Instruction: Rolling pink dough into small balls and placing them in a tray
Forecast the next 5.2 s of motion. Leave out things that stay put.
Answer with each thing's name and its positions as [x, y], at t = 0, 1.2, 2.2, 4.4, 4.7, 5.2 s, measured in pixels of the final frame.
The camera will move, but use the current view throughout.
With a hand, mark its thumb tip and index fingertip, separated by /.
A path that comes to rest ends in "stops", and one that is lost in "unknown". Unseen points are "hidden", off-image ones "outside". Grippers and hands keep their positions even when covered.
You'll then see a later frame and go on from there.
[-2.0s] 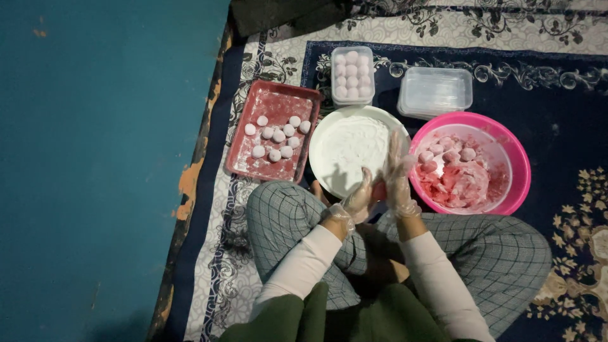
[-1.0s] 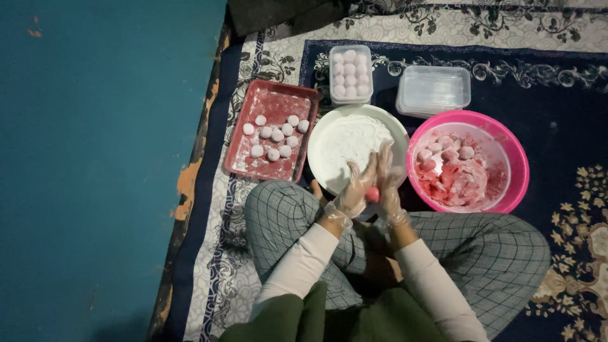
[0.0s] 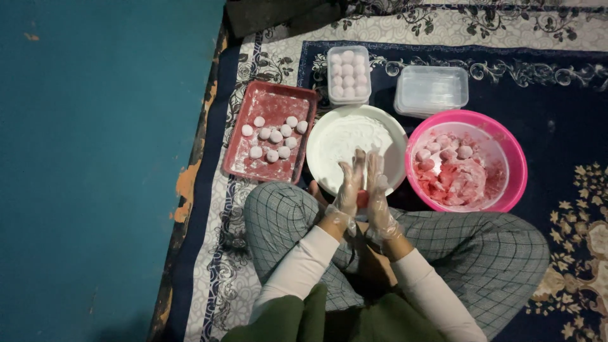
left hand: [343, 170]/[352, 154] [327, 178]/[361, 157] [371, 184]/[374, 165] [342, 163]/[375, 161] [338, 162]/[385, 156] [355, 192]/[363, 156]
right hand: [384, 179]/[378, 157] [386, 193]/[368, 157] [394, 188]/[395, 141] [415, 165]/[395, 135] [417, 167]/[410, 130] [376, 189]/[377, 155]

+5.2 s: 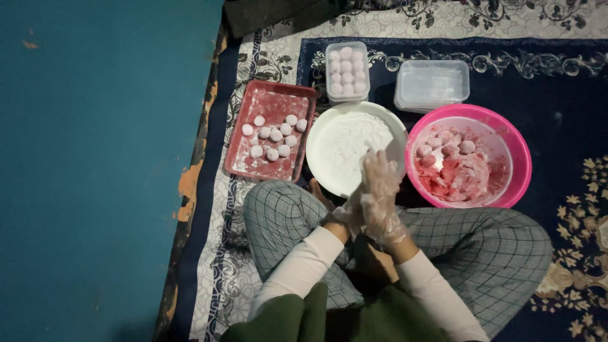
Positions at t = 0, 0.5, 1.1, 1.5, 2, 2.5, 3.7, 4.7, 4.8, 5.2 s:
small pink dough ball: [372, 186] [372, 184] [369, 168] [369, 143] [375, 131] hidden hidden [363, 176] stops
left hand: [358, 190]/[365, 153] [335, 163]/[374, 161] [329, 160]/[348, 149] [303, 161]/[311, 140] [301, 160]/[310, 141] [305, 163]/[315, 144] [309, 158]/[324, 139] stops
right hand: [379, 186]/[379, 152] [423, 163]/[419, 140] [363, 167]/[365, 163] [366, 141]/[370, 144] [390, 125]/[389, 128] [381, 116]/[377, 123] [392, 151]/[389, 142] [381, 168]/[378, 164] [374, 168]/[381, 169] [362, 177]/[368, 171]

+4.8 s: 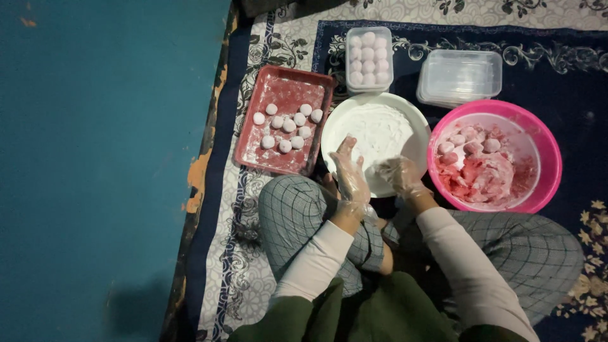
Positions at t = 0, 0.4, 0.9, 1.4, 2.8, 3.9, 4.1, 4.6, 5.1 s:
small pink dough ball: [378, 169] [380, 166] [385, 161] [390, 155] hidden hidden hidden hidden hidden
left hand: [328, 155]/[347, 135] [326, 154]/[345, 135] [328, 153]/[349, 137] [382, 156]/[384, 149] [360, 150]/[362, 144] stops
right hand: [391, 163]/[399, 165] [377, 171]/[384, 165] [373, 178]/[373, 170] [385, 159]/[384, 148] [364, 177]/[367, 170] [385, 167]/[384, 167] [374, 191]/[371, 187] [397, 148]/[386, 145] [378, 166]/[382, 157]

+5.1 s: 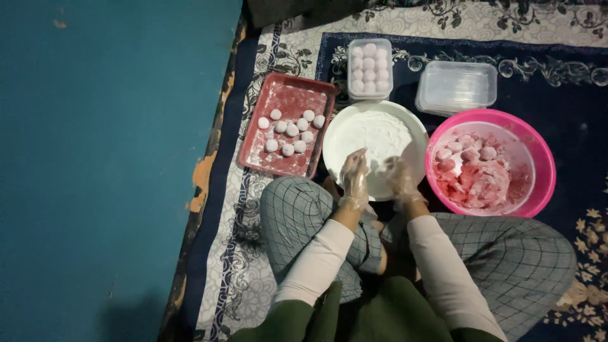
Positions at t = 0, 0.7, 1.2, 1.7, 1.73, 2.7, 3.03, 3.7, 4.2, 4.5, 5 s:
small pink dough ball: hidden [392, 170] [394, 164] [391, 166] [390, 166] [305, 91] [272, 125] [281, 124] [293, 124] stops
left hand: [365, 153]/[365, 148] [385, 161]/[383, 163] [387, 163]/[386, 160] [395, 171]/[388, 155] [395, 171]/[388, 154] [307, 92]/[312, 82] [264, 121]/[258, 116] [275, 118]/[267, 113] [409, 141]/[412, 129] [423, 170]/[423, 167] [430, 180]/[429, 176]
right hand: [379, 171]/[383, 162] [389, 165]/[388, 161] [390, 162]/[392, 154] [395, 167]/[396, 162] [394, 167]/[395, 163] [399, 167]/[397, 166] [397, 166]/[397, 167] [395, 169]/[397, 169] [437, 150]/[432, 145] [469, 156]/[472, 157] [454, 181]/[466, 174]

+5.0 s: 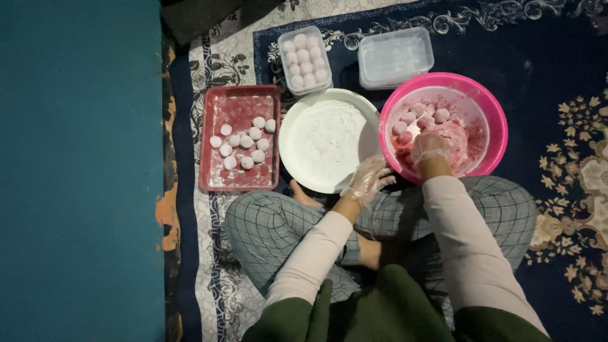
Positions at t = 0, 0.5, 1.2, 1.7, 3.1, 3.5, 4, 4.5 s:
right hand: [412, 152]/[422, 142] [400, 151]/[418, 148] [411, 146]/[416, 149] [405, 163]/[413, 164] [412, 152]/[415, 157] [404, 164]/[407, 161] [392, 154]/[401, 156] [395, 156]/[404, 151]

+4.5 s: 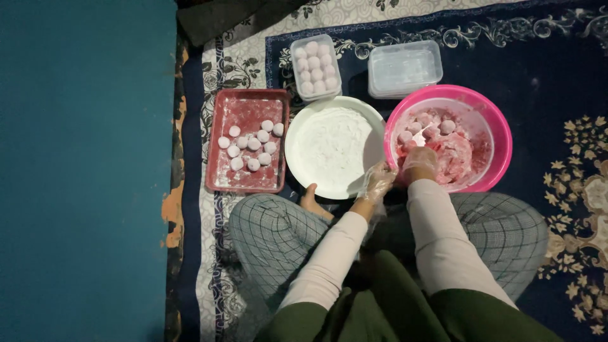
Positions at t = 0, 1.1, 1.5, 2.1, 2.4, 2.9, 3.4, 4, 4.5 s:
piece of pink dough: hidden hidden hidden hidden hidden [416, 158] [364, 170] [372, 160] [378, 153]
left hand: [399, 169]/[396, 168] [394, 166]/[393, 163] [397, 166]/[395, 165] [397, 163]/[394, 162] [399, 163]/[395, 163] [390, 161]/[381, 151] [358, 148]/[368, 157] [342, 151]/[353, 172] [353, 152]/[372, 147]
right hand: [403, 160]/[413, 156] [409, 163]/[425, 148] [413, 159]/[417, 163] [411, 169]/[415, 167] [419, 162]/[422, 163] [413, 160]/[411, 145] [364, 174]/[368, 162] [392, 149]/[396, 151] [374, 162]/[378, 151]

